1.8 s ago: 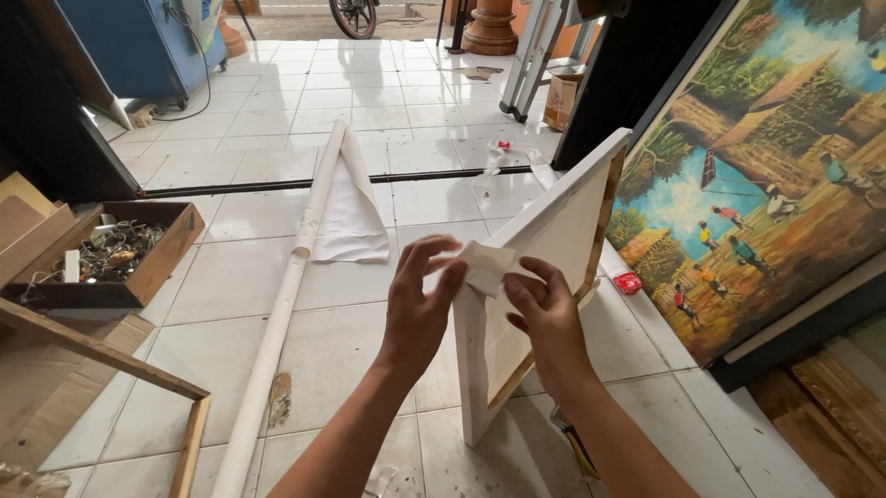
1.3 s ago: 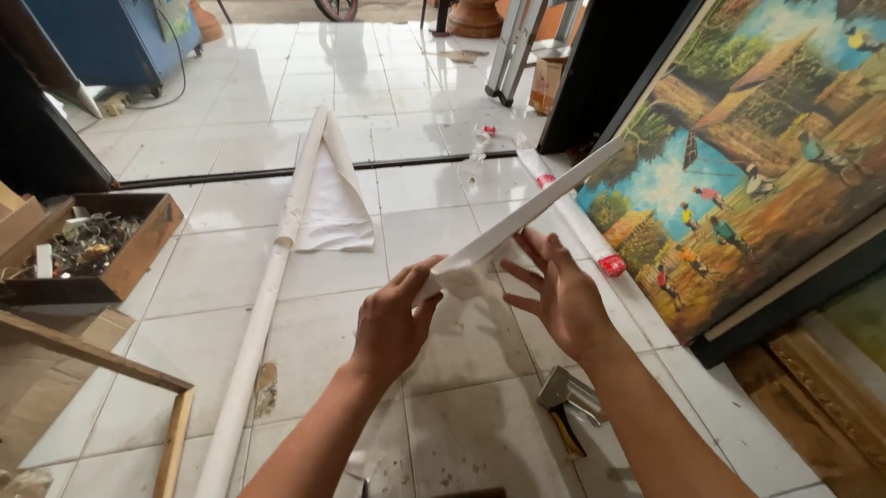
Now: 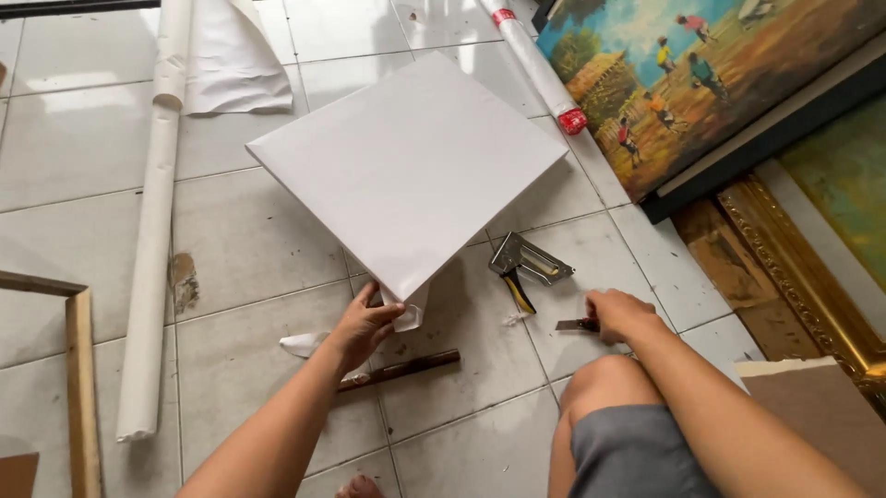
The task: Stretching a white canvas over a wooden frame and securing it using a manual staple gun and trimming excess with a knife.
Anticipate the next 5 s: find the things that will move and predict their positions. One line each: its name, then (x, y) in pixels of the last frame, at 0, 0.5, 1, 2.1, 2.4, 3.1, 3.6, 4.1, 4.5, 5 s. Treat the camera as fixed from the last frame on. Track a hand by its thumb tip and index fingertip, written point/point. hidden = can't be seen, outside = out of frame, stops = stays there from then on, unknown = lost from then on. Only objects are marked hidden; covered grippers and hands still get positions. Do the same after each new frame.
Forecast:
white canvas on wooden frame: (408, 166) (421, 171) (422, 172) (424, 169) (425, 174) (426, 154) (434, 154) (507, 179) (552, 173) (517, 91)
red utility knife: (587, 325) (484, 343) (445, 396) (435, 405) (443, 417) (483, 328) (496, 372) stops
left hand: (409, 310)/(389, 272) (428, 304)/(418, 277) (424, 295)/(419, 294) (423, 279)/(418, 290) (425, 281)/(420, 291) (437, 273)/(423, 258) (453, 290)/(439, 259) (446, 312)/(429, 281) (464, 272)/(495, 234) (447, 177)/(439, 123)
right hand: (612, 337)/(590, 314) (476, 311)/(473, 311) (435, 358)/(433, 371) (423, 359)/(416, 378) (430, 372)/(427, 383) (457, 319)/(473, 298) (448, 294)/(445, 299) (450, 330)/(468, 338) (498, 314)/(520, 317) (441, 167)/(482, 152)

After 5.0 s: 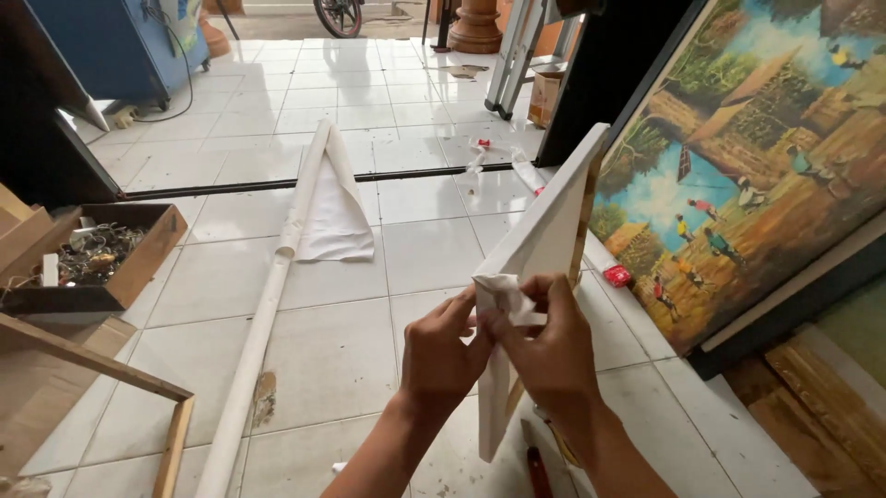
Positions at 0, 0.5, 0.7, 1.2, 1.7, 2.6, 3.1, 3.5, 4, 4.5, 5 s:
white canvas on wooden frame: (540, 263) (526, 266) (524, 277) (516, 294) (519, 290) (516, 287) (514, 290) (515, 290) (521, 269) stops
left hand: (491, 318)/(487, 281) (463, 296)/(466, 257) (460, 293)/(466, 257) (459, 278)/(466, 270) (460, 270)/(465, 271) (465, 279)/(457, 266) (460, 277)/(460, 268) (466, 282)/(466, 277) (462, 281)/(465, 272) (475, 279)/(453, 287) (475, 283)/(456, 282)
right hand: (487, 311)/(516, 302) (495, 291)/(522, 277) (458, 308)/(485, 245) (464, 268)/(460, 257) (475, 265)/(474, 250) (466, 272)/(465, 268) (471, 279)/(472, 282) (467, 308)/(474, 266) (472, 295)/(472, 290) (477, 318)/(462, 288) (500, 274)/(477, 305)

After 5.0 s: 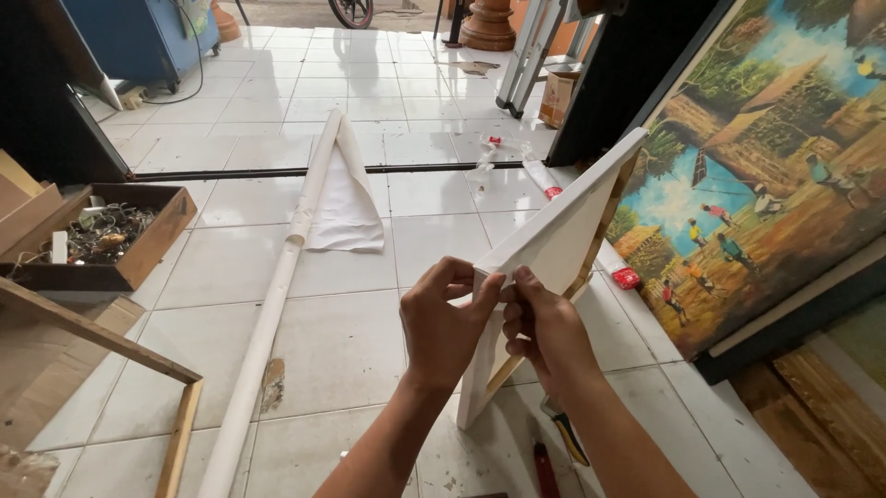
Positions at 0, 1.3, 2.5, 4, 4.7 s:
white canvas on wooden frame: (547, 260) (534, 256) (528, 255) (517, 259) (530, 260)
metal staple gun: (565, 426) (565, 426) (565, 426) (565, 426) (585, 326)
left hand: (501, 275)/(481, 274) (485, 273)/(460, 276) (481, 272)/(453, 273) (466, 268)/(448, 266) (476, 279)/(457, 271)
right hand: (524, 268)/(499, 298) (495, 271)/(485, 289) (491, 294)/(491, 310) (532, 350)/(538, 353) (567, 338)/(566, 340)

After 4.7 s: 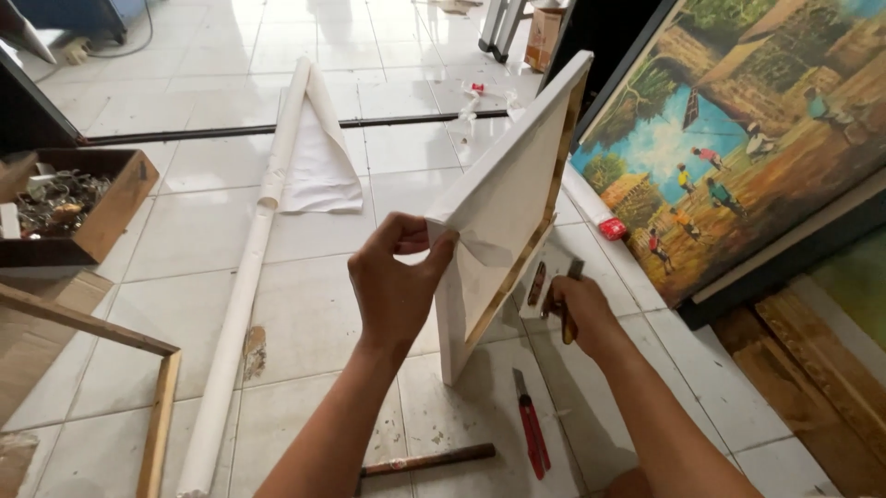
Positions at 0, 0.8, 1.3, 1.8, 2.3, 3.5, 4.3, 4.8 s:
white canvas on wooden frame: (509, 214) (518, 211) (517, 204) (487, 208) (416, 269) (444, 229) (456, 264) (464, 281)
metal staple gun: (551, 288) (499, 283) (486, 270) (499, 287) (521, 321) (389, 269) (572, 360) (587, 365)
left hand: (452, 237)/(431, 229) (472, 255)/(455, 242) (429, 251)/(441, 236) (427, 206)/(392, 230) (292, 294)/(289, 308) (364, 266)/(342, 278) (427, 368)/(433, 366) (463, 424)/(456, 409)
right hand: (552, 293)/(551, 295) (499, 255)/(518, 268) (484, 252)/(478, 296) (509, 312)/(488, 282) (524, 343)/(531, 332) (370, 251)/(408, 282) (550, 360)/(576, 357) (513, 350)/(483, 370)

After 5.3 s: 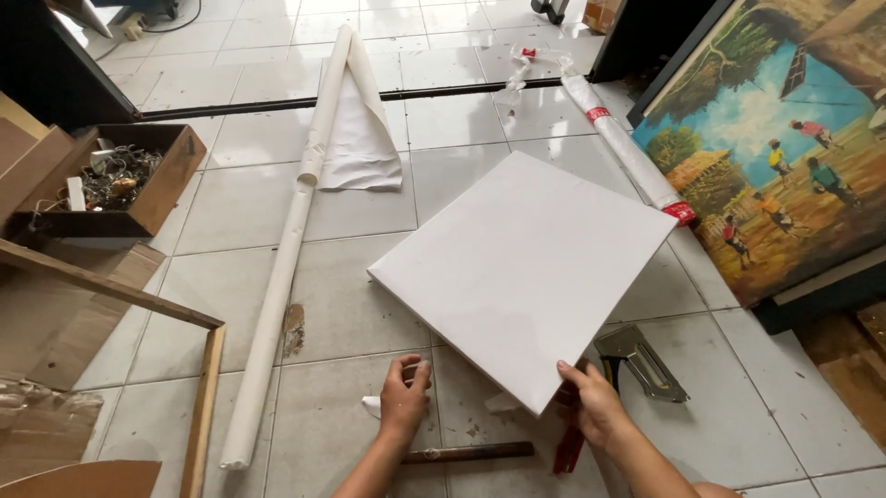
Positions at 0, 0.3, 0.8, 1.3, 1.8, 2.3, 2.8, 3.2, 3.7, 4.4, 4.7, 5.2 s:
white canvas on wooden frame: (523, 273) (541, 263) (491, 197) (439, 278) (455, 276) (441, 284) (429, 278) (463, 254) (423, 266) (419, 272) stops
red utility knife: (569, 445) (569, 445) (569, 445) (569, 445) (569, 445) (569, 445) (569, 445) (577, 436) (585, 400) (594, 366) (589, 352) (588, 351)
left hand: (425, 363)/(422, 359) (473, 368)/(458, 317) (429, 277)/(407, 248) (367, 344)/(368, 353) (346, 359)/(357, 380) (457, 358)/(447, 352) (500, 379)/(490, 363) (421, 359)/(425, 327) (336, 349)/(350, 332) (556, 328)/(565, 301) (553, 332)/(551, 324) (559, 329)/(560, 329)
right hand: (561, 363)/(560, 357) (614, 324)/(585, 320) (606, 322)/(579, 318) (544, 362)/(545, 355) (566, 360)/(563, 354) (532, 383)/(523, 375) (526, 376)/(512, 363) (580, 409)/(605, 420) (574, 392)/(582, 395) (585, 359)/(579, 364) (580, 356)/(569, 365) (575, 357)/(569, 367)

